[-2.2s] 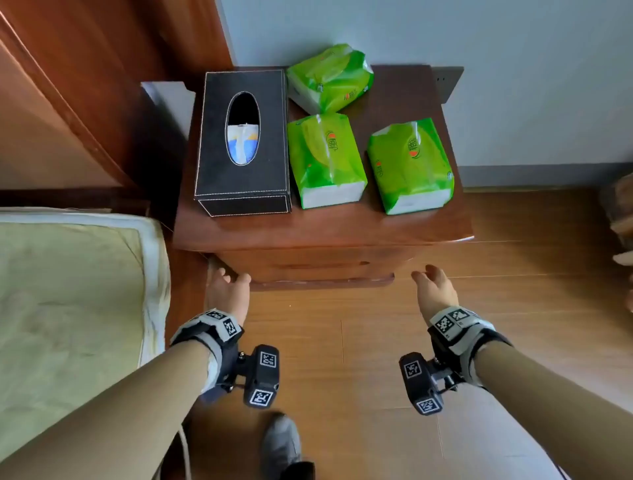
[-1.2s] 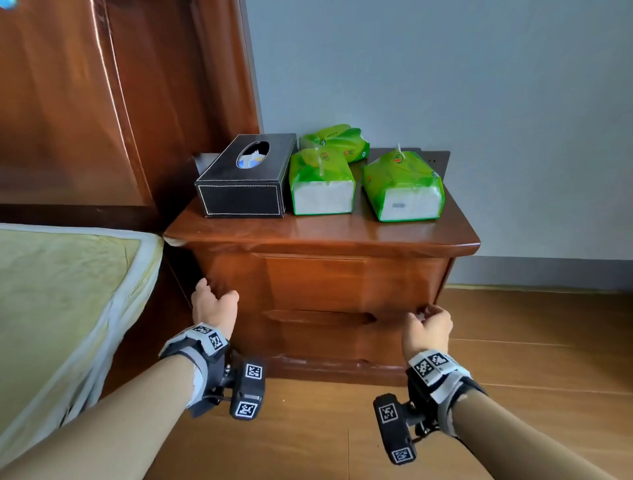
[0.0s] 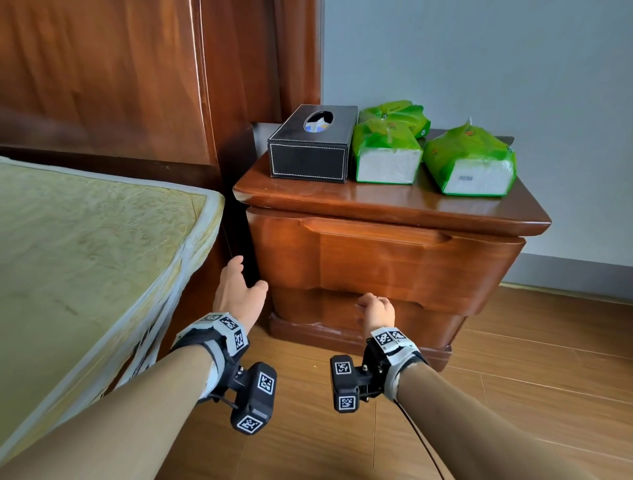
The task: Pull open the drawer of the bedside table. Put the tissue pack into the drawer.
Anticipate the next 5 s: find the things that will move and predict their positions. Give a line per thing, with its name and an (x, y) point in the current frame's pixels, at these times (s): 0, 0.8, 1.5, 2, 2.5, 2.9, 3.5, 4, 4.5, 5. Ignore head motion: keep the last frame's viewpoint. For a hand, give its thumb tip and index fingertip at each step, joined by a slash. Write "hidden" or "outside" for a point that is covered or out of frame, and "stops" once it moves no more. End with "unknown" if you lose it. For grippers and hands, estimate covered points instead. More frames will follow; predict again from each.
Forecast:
wooden drawer: (376, 262) (381, 268) (373, 263) (370, 274) (373, 301) (376, 286) stops
green tissue pack: (387, 152) (387, 152) (387, 152) (387, 152) (387, 152) (387, 152) (389, 142) (400, 117) (361, 162) (338, 190)
green tissue pack: (470, 162) (470, 162) (470, 162) (470, 162) (470, 162) (470, 162) (460, 161) (486, 158) (458, 237) (444, 252)
left hand: (261, 283)/(240, 255) (295, 267)/(293, 224) (323, 264)/(320, 235) (318, 287)/(313, 252) (310, 336)/(308, 295) (324, 332)/(319, 295) (421, 141)/(389, 144) (404, 121)/(391, 103) (349, 200)/(350, 190) (305, 251)/(320, 231)
right hand: (362, 302)/(365, 300) (403, 309)/(391, 307) (416, 281)/(424, 247) (413, 307)/(429, 275) (419, 358)/(437, 323) (430, 293)/(439, 304) (450, 141)/(475, 153) (497, 149)/(507, 144) (512, 255)/(501, 232) (499, 250)/(461, 253)

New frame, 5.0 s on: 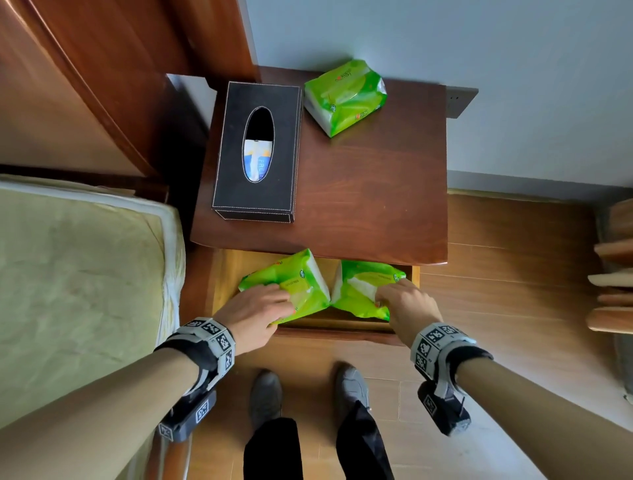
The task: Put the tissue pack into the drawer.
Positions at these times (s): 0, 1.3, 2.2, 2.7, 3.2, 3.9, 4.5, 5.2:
green tissue pack: (287, 287) (323, 281) (310, 308) (310, 308) (310, 308) (310, 308) (315, 299) (344, 280)
green tissue pack: (368, 290) (362, 310) (362, 310) (362, 310) (362, 310) (362, 310) (360, 312) (367, 314)
left hand: (269, 328)/(277, 326) (307, 303)/(314, 298) (261, 343)/(269, 332) (260, 357)/(264, 351) (260, 352)/(265, 343) (275, 373)/(278, 332) (316, 320)/(309, 311) (325, 285)/(335, 285)
right hand: (399, 305)/(377, 301) (380, 323)/(375, 319) (376, 351)/(363, 339) (370, 368)/(361, 351) (364, 365)/(356, 345) (341, 348)/(343, 329) (361, 333)/(357, 315) (371, 333)/(366, 318)

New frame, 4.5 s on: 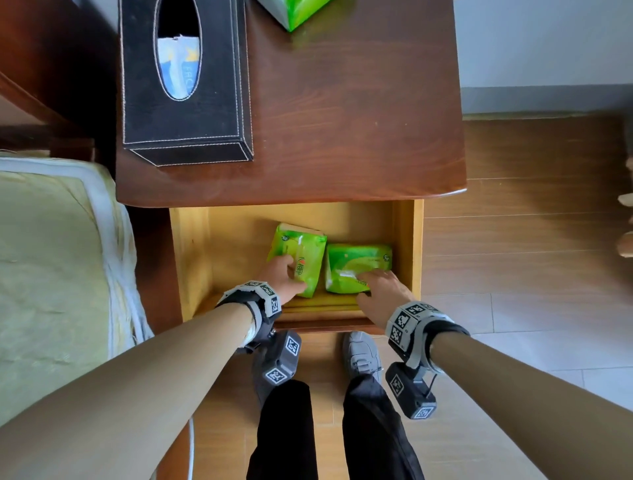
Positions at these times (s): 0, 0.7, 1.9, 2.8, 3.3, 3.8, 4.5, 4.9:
green tissue pack: (297, 259) (330, 230) (371, 227) (362, 226) stops
green tissue pack: (294, 11) (294, 11) (294, 11) (294, 11) outside (323, 34) (284, 262) (296, 256)
left hand: (306, 285)/(297, 275) (311, 240)/(323, 239) (336, 268)/(338, 229) outside outside outside (271, 284)/(258, 264) (294, 269)/(276, 265)
right hand: (362, 294)/(355, 273) (374, 291)/(366, 275) (413, 276)/(399, 255) (387, 17)/outside outside (352, 38)/(359, 15) (334, 272)/(311, 244) (367, 269)/(361, 234)

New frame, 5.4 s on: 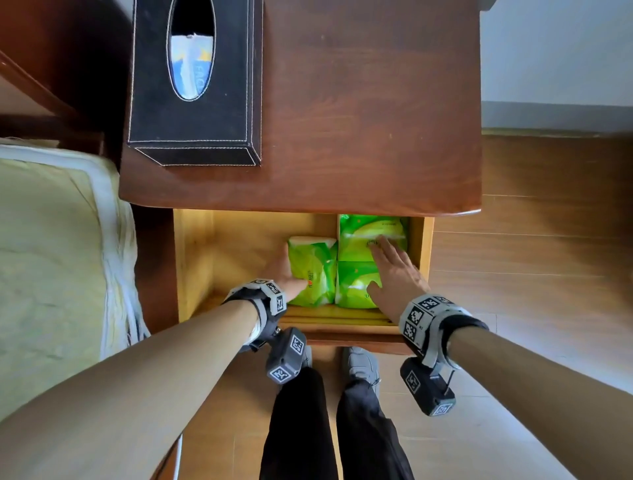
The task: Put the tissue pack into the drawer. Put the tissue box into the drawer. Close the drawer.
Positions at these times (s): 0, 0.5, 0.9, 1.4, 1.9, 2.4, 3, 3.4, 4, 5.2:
green tissue pack: (312, 271) (278, 281) stops
black leather tissue box: (196, 64) (196, 64) (196, 64) (198, 58) (186, 113) (189, 255) (209, 350) (204, 306) (209, 261) (201, 262)
left hand: (306, 281)/(282, 242) (261, 252)/(258, 232) (91, 149)/(104, 130) (142, 104)/(162, 117) (140, 170)/(130, 180) (161, 311)/(160, 273) (186, 396)/(176, 316) (211, 375)/(223, 322) (228, 306)/(230, 269) (227, 343)/(244, 317)
right hand: (372, 282)/(372, 241) (365, 265)/(355, 237) (290, 149)/(284, 122) (236, 124)/(241, 115) (236, 189)/(257, 195) (230, 321)/(278, 269) (254, 336)/(284, 308) (253, 297)/(276, 282) (318, 287)/(329, 268) (370, 340)/(352, 325)

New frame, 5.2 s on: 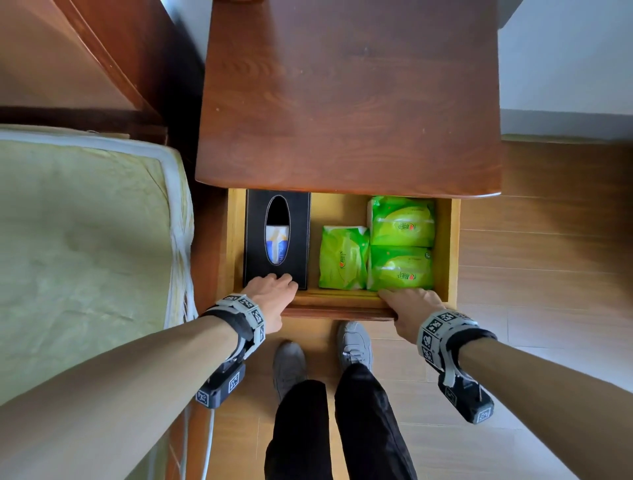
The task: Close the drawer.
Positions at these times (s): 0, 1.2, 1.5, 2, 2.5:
wooden drawer: (341, 257) (339, 229) (342, 229) (344, 227) (345, 205)
green tissue pack: (402, 222) (402, 222) (402, 222) (409, 208) hidden
left hand: (274, 311)/(287, 291) (263, 271)/(257, 244) (265, 267)/(240, 252) (267, 270)/(248, 245) (276, 226)/(250, 183)
right hand: (400, 311)/(383, 299) (422, 275)/(467, 242) (407, 277)/(450, 266) (424, 274)/(454, 253) (421, 236)/(447, 196)

